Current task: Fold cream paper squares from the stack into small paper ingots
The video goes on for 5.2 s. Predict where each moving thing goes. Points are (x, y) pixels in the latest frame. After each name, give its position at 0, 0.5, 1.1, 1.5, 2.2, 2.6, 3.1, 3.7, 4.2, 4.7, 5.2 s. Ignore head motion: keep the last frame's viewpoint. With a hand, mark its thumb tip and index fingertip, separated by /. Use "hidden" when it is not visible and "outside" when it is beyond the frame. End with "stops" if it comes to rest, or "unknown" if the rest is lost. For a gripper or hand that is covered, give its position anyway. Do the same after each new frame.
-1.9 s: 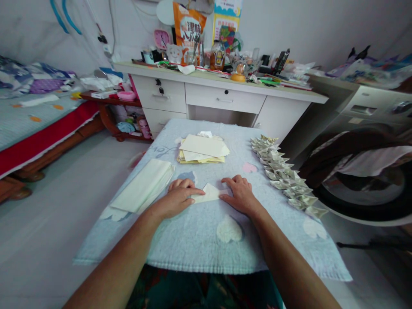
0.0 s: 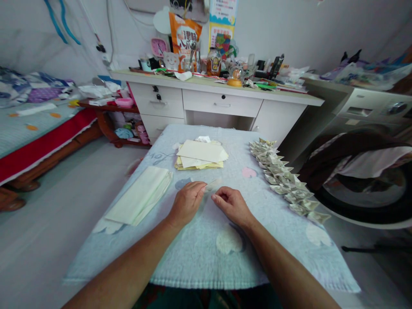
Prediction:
folded cream paper: (210, 190) (216, 188) (217, 188) (217, 193) (213, 196) (219, 195) (217, 206) (219, 203) (221, 207) (218, 204) (215, 204)
left hand: (205, 189)/(210, 188) (212, 196)/(217, 187) (213, 196)/(216, 187) (209, 196)/(212, 185) (211, 199)/(214, 183) (217, 209)/(215, 180) (212, 190)/(214, 193) (212, 191)/(213, 195) (214, 195)/(215, 197) (211, 192)/(211, 195) (212, 194)/(211, 195)
right hand: (213, 197)/(216, 202) (214, 196)/(214, 195) (214, 195)/(214, 192) (219, 195)/(216, 190) (219, 197)/(217, 190) (220, 197)/(218, 190) (213, 201)/(211, 195) (213, 198)/(216, 197) (214, 200)/(218, 198) (224, 195)/(219, 196) (217, 195)/(219, 199)

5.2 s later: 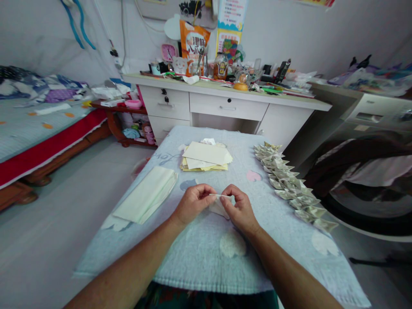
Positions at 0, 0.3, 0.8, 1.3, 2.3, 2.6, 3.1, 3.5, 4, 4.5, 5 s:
folded cream paper: (220, 206) (218, 207) (216, 206) (212, 206) (220, 195) (220, 194) (220, 192) (220, 192) (220, 196) (215, 196) (218, 198)
left hand: (217, 196)/(216, 197) (218, 197)/(215, 201) (216, 196)/(212, 197) (212, 189)/(212, 194) (214, 203)/(218, 197) (215, 202)/(213, 200) (213, 202)/(215, 202) (213, 203)/(215, 203) (215, 204)/(216, 203) (213, 197)/(212, 190) (215, 197)/(216, 193)
right hand: (222, 197)/(224, 202) (221, 199)/(223, 202) (222, 199)/(224, 203) (219, 200)/(222, 206) (221, 197)/(224, 190) (219, 200)/(222, 185) (218, 202)/(223, 182) (216, 202)/(222, 182) (214, 207)/(221, 180) (223, 204)/(216, 188) (222, 196)/(219, 195)

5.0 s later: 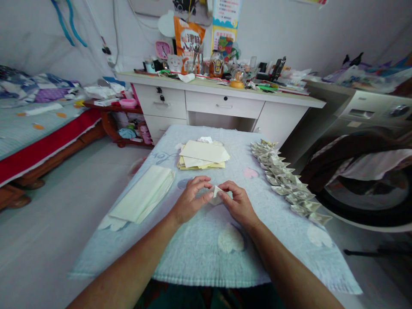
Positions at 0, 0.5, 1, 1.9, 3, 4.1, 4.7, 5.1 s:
folded cream paper: (216, 196) (212, 204) stops
right hand: (219, 193)/(216, 193) (216, 198)/(220, 194) (214, 199)/(217, 200) (213, 199)/(215, 201) (212, 201)/(213, 203) (212, 197)/(215, 201) stops

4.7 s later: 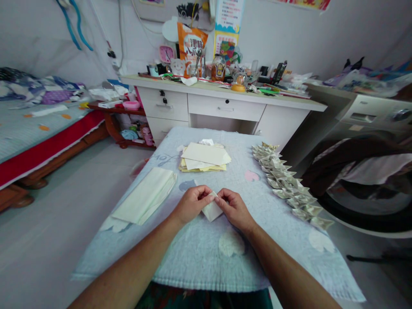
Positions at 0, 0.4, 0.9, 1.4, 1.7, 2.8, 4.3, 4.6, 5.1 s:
folded cream paper: (212, 209) (211, 209) (209, 200) (211, 203) (211, 207) (214, 208) (207, 199) (211, 199) (212, 201)
left hand: (215, 197)/(212, 200) (214, 195)/(211, 198) (210, 189)/(208, 194) (213, 194)/(210, 198) (213, 193)/(211, 199) (216, 199)/(213, 204) (206, 187)/(204, 193) (213, 196)/(209, 195) (216, 199)/(213, 196)

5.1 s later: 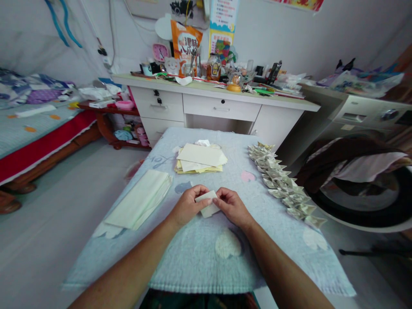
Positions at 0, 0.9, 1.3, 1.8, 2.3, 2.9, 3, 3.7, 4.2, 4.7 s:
folded cream paper: (208, 203) (205, 206) (206, 208) (208, 202) (214, 211) (212, 203) stops
left hand: (211, 201)/(209, 198) (207, 192)/(205, 195) (208, 193)/(206, 197) (213, 205)/(210, 192) (214, 215)/(215, 193) (208, 203)/(210, 186) (207, 203)/(209, 186) (206, 199)/(208, 195) (208, 200)/(210, 197) (204, 205)/(208, 203)
right hand: (213, 200)/(217, 203) (212, 200)/(214, 201) (211, 201)/(216, 206) (215, 199)/(218, 204) (215, 196)/(219, 202) (215, 196)/(218, 195) (216, 196)/(219, 194) (219, 211)/(210, 201) (218, 211)/(212, 203) (215, 200)/(213, 203)

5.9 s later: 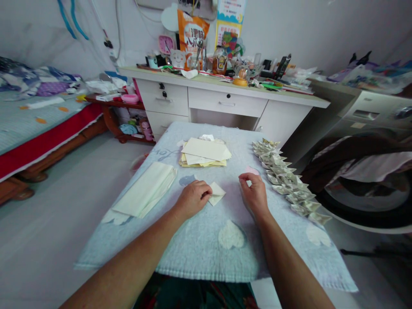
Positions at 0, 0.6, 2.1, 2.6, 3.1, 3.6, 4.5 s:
left hand: (209, 195)/(211, 198) (212, 198)/(214, 199) (209, 194)/(206, 197) (208, 193)/(205, 197) (208, 193)/(204, 196) (206, 194)/(203, 197) (214, 196)/(219, 194)
right hand: (242, 180)/(239, 179) (220, 198)/(217, 195) (222, 192)/(224, 195) stops

